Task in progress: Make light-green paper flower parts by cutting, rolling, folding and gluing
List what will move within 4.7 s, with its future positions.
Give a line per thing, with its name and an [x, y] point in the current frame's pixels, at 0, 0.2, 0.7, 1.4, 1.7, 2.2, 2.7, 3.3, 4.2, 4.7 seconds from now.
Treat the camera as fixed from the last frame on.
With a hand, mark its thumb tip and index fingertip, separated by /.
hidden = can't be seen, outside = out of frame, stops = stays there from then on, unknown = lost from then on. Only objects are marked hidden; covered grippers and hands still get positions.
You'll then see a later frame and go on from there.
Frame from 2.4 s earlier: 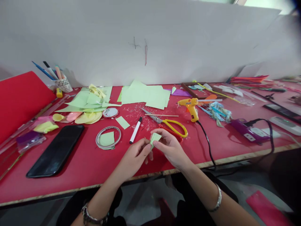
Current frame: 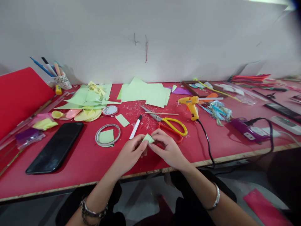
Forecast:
small light-green paper cone: [149, 139] [149, 139] [149, 137] [151, 138] [149, 138] [149, 141] [150, 140] [147, 138] [129, 133] [132, 136]
white marker with black cap: [136, 127] [136, 127] [136, 127] [136, 127] [136, 127] [136, 127] [136, 127] [136, 127] [130, 125] [130, 125]
left hand: [149, 140]/[150, 145] [148, 139]/[150, 145] [147, 137]/[151, 138] [147, 138]/[150, 134] [146, 139]/[148, 133] [149, 145]/[151, 139] [142, 147]/[140, 150] [140, 146]/[138, 149] [125, 140]/[125, 134] [120, 143]/[125, 130]
right hand: [149, 144]/[148, 147] [149, 143]/[148, 145] [150, 142]/[148, 143] [152, 142]/[152, 142] [154, 139]/[155, 138] [153, 139]/[155, 141] [150, 141]/[152, 143] [152, 136]/[152, 138] [152, 101]/[149, 104] [150, 106]/[150, 103]

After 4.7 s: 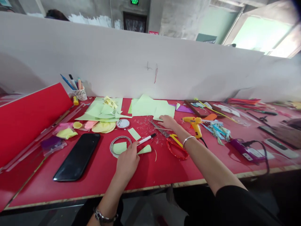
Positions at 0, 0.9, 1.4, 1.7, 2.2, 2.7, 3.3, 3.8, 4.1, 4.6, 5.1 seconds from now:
white marker with black cap: [145, 139] [149, 142] [153, 144] stops
light-green paper sheet: [163, 112] [150, 147] [155, 152] [157, 154] [162, 158] [162, 157] [158, 153] [162, 165] [157, 149] [162, 152] [161, 154]
left hand: [135, 155]/[138, 143] [154, 146]/[152, 140] [159, 149]/[158, 146] [155, 146]/[154, 145] [156, 148]/[154, 146] [155, 149]/[155, 154] [151, 146]/[150, 153] [161, 156]/[159, 156] [155, 150]/[154, 151] [159, 151]/[158, 156] [158, 151]/[154, 161]
right hand: [158, 121]/[159, 118] [158, 147]/[156, 149] [162, 151]/[162, 150] [164, 152]/[167, 156] [167, 150]/[173, 158] [167, 149]/[177, 158] [168, 151]/[166, 152] [168, 156]/[166, 156] [171, 146]/[168, 140] [166, 148]/[162, 145] [166, 149]/[161, 149]

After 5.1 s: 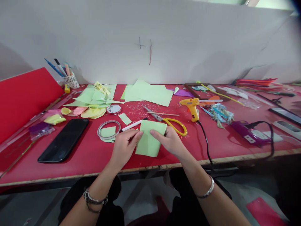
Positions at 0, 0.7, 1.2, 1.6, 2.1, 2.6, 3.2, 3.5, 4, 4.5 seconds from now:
light-green paper sheet: [150, 138] [152, 140] [151, 140] [148, 149] [143, 141] [139, 136] [145, 135] [148, 148] [158, 142] [151, 146]
left hand: [142, 133]/[138, 143] [142, 133]/[141, 141] [142, 133]/[140, 143] [148, 138]/[148, 145] [142, 134]/[145, 135] [136, 129]/[139, 131] [134, 128]/[126, 113] [146, 140]/[147, 139] [127, 130]/[127, 134] [145, 139]/[138, 148]
right hand: [150, 131]/[147, 131] [160, 124]/[161, 136] [156, 125]/[163, 138] [150, 131]/[159, 142] [150, 132]/[158, 145] [149, 134]/[159, 145] [153, 132]/[158, 143] [149, 140]/[151, 145] [164, 129]/[171, 137] [153, 136]/[149, 136]

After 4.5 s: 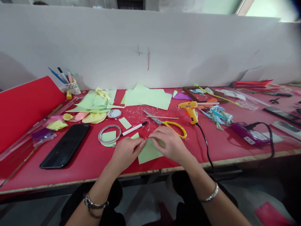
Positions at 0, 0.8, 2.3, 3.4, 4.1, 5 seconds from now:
light-green paper sheet: [151, 150] [148, 150] [152, 158] [144, 147] [147, 160] [145, 157]
left hand: [145, 143]/[139, 152] [138, 141]/[137, 146] [146, 145]/[139, 154] [145, 147]/[133, 153] [137, 133]/[141, 140] [134, 132]/[127, 145]
right hand: [153, 139]/[149, 140] [156, 138]/[153, 136] [156, 145]/[156, 150] [144, 152]/[142, 137] [148, 140]/[154, 149] [149, 137]/[159, 148]

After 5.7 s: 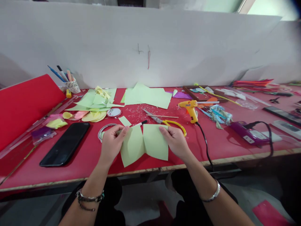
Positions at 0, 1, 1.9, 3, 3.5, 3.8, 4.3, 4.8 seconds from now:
light-green paper sheet: [150, 143] [161, 126] [141, 131] [153, 145] [148, 153] [147, 150] stops
light-green paper half-sheet: [133, 146] [132, 130] [119, 128] stops
left hand: [128, 128]/[126, 135] [125, 125]/[125, 134] [133, 129]/[129, 139] [147, 144]/[148, 143] [145, 154]/[150, 144] [148, 160]/[149, 143] [145, 155]/[148, 142] [144, 156]/[148, 143]
right hand: [160, 127]/[168, 138] [165, 123]/[165, 132] [158, 136]/[148, 126] [157, 147]/[159, 153] [152, 153]/[153, 156] [149, 147]/[152, 150] [149, 145]/[151, 147] [148, 144]/[151, 146]

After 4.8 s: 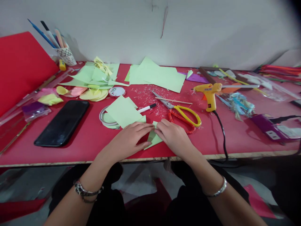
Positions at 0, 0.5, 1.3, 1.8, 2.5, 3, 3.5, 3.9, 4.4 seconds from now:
light-green paper sheet: [153, 136] [154, 136] [155, 138] [156, 142] [155, 142] [156, 141] [155, 141] [157, 140] [153, 143]
left hand: [151, 143]/[157, 129] [151, 148]/[156, 129] [153, 151]/[156, 129] [150, 145]/[157, 132] [155, 151]/[158, 132] [155, 155]/[157, 130] [155, 154]/[157, 130] [156, 153]/[157, 127] [149, 144]/[157, 132]
right hand: [156, 130]/[158, 132] [156, 129]/[158, 132] [156, 132]/[159, 134] [165, 151]/[160, 154] [153, 140]/[157, 141] [154, 137]/[160, 141] [153, 136]/[158, 139] [160, 139]/[157, 138] [160, 149]/[158, 152]

